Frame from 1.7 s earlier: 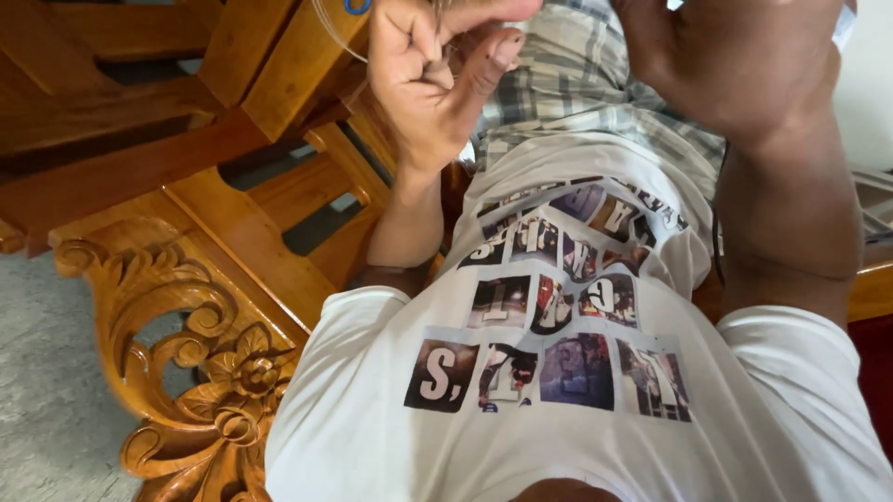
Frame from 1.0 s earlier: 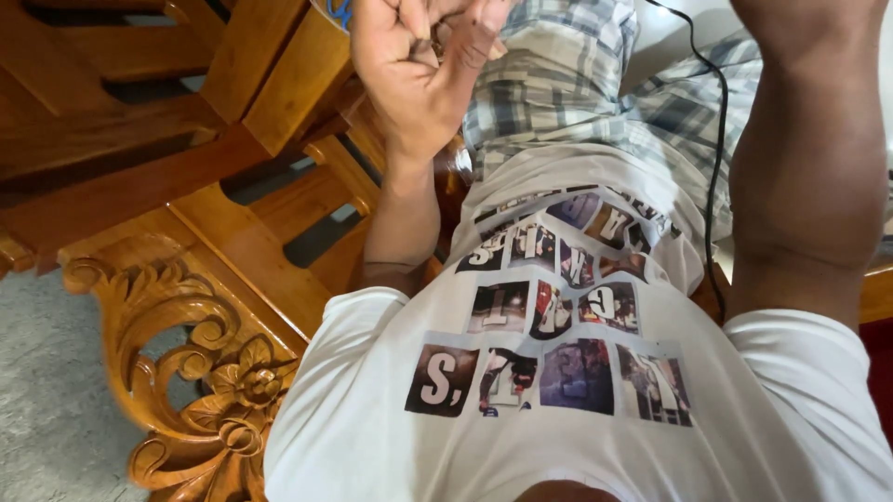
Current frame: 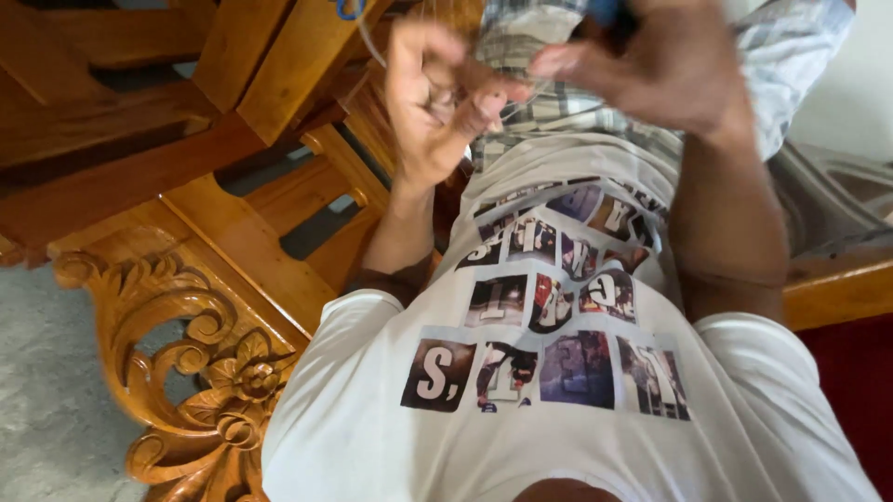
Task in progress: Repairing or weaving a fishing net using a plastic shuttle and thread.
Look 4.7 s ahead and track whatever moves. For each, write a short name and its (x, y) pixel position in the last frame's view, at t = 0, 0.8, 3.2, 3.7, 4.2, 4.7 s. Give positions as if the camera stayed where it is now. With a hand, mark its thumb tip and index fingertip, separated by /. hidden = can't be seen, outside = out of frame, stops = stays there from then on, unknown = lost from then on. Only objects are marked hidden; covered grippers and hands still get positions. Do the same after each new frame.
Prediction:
blue plastic netting shuttle: (603, 11) outside (408, 184) (588, 12) (560, 13) outside
clear nylon fishing net: (458, 20) outside outside outside outside outside
left hand: (501, 96)/(464, 50) (463, 35)/(453, 19) (490, 12)/(409, 11) (452, 71)/(426, 53) (466, 69)/(443, 73) (498, 40)/(425, 66)
right hand: (540, 68)/(551, 1) outside (367, 258)/(335, 269) outside (513, 4)/outside (891, 151)/(810, 135)

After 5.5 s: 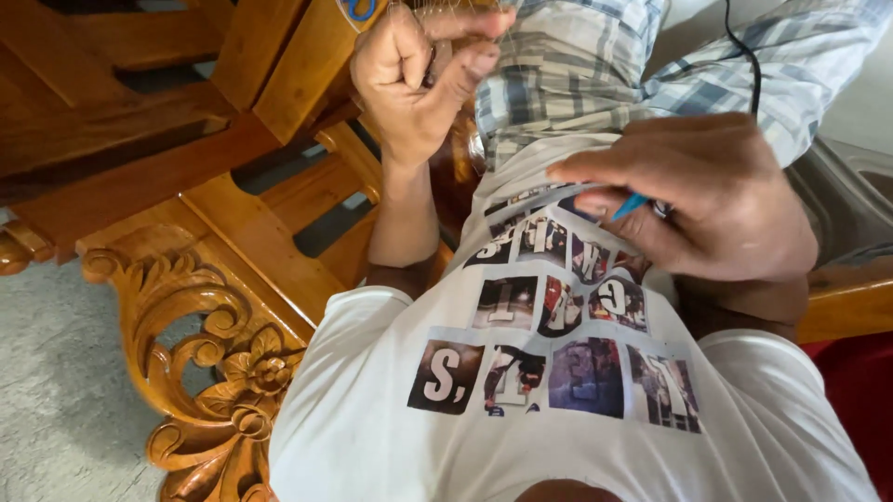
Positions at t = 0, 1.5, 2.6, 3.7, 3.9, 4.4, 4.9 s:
blue plastic netting shuttle: (636, 204) (496, 20) outside (882, 24) outside (487, 12) outside
blue-handled scissors: (361, 8) (361, 8) (361, 8) (361, 8) (361, 8) (361, 8) (338, 77)
clear nylon fishing net: (458, 17) (466, 9) outside hidden hidden hidden hidden
left hand: (492, 58)/(414, 78) (400, 32)/(434, 44) (521, 6)/(430, 26) outside outside outside outside
right hand: (588, 212)/(567, 179) (525, 8)/(521, 17) (705, 16)/outside (648, 52)/(698, 12) (839, 79)/outside (486, 3)/outside (383, 34)/outside

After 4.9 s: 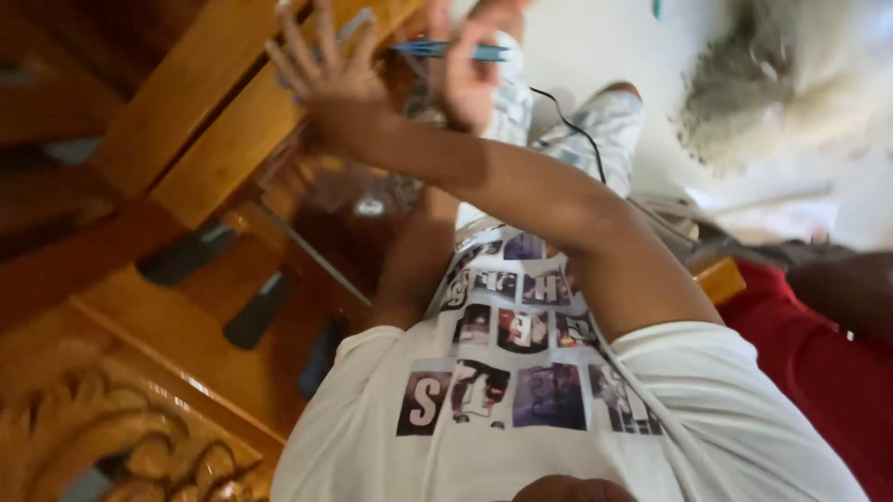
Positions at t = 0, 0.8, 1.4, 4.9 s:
blue plastic netting shuttle: (449, 50) (398, 2) (297, 65) (311, 143)
blue-handled scissors: (270, 87) (227, 277) (410, 273) hidden
clear nylon fishing net: hidden outside (393, 39) (380, 82)
left hand: (472, 35)/(476, 2) outside (319, 20)/(331, 15) (361, 64)/(332, 116)
right hand: (297, 66)/(263, 28) (257, 247)/(248, 231) (413, 273)/(404, 258) unknown

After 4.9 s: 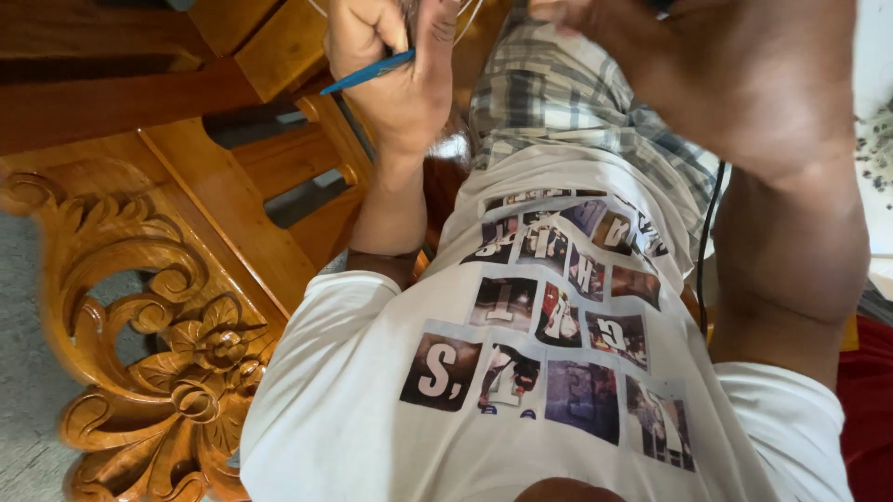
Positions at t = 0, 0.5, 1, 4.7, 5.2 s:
blue plastic netting shuttle: (374, 71) (363, 58) (364, 56) (425, 75) (344, 27)
clear nylon fishing net: (460, 14) (455, 17) (460, 21) outside outside
left hand: outside/(402, 45) outside/(395, 34) (430, 7)/(393, 36) (520, 16)/(455, 47) unknown

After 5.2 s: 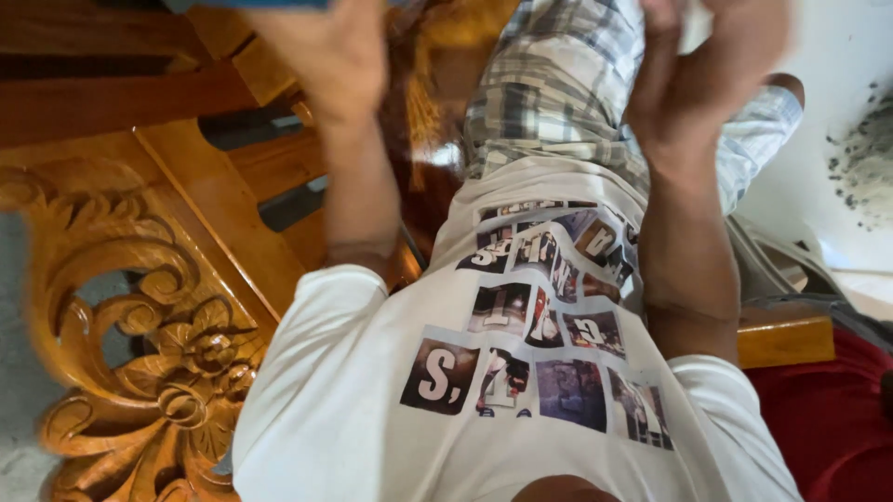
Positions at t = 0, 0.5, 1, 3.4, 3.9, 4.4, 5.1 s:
blue plastic netting shuttle: (345, 36) outside outside hidden outside (637, 81) (560, 142)

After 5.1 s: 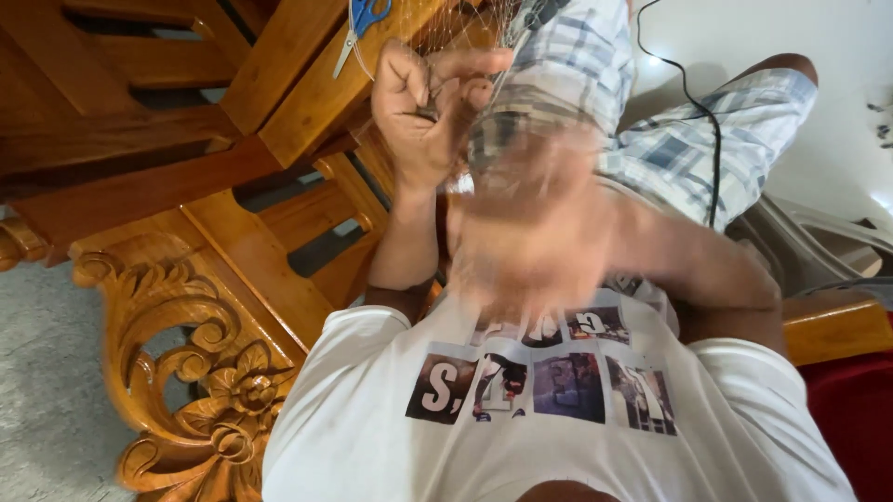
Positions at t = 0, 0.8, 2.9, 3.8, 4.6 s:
blue plastic netting shuttle: (529, 149) (478, 209) (547, 232) hidden hidden
clear nylon fishing net: (463, 25) (465, 30) (485, 17) (474, 34) (484, 39)
left hand: (481, 91)/(418, 91) (485, 91)/(422, 90) (472, 50)/(447, 81) (496, 94)/(436, 95) (511, 93)/(450, 91)
right hand: (473, 245)/(476, 245) (476, 175)/(467, 148) (475, 217)/(470, 241) (584, 24)/(568, 4) unknown

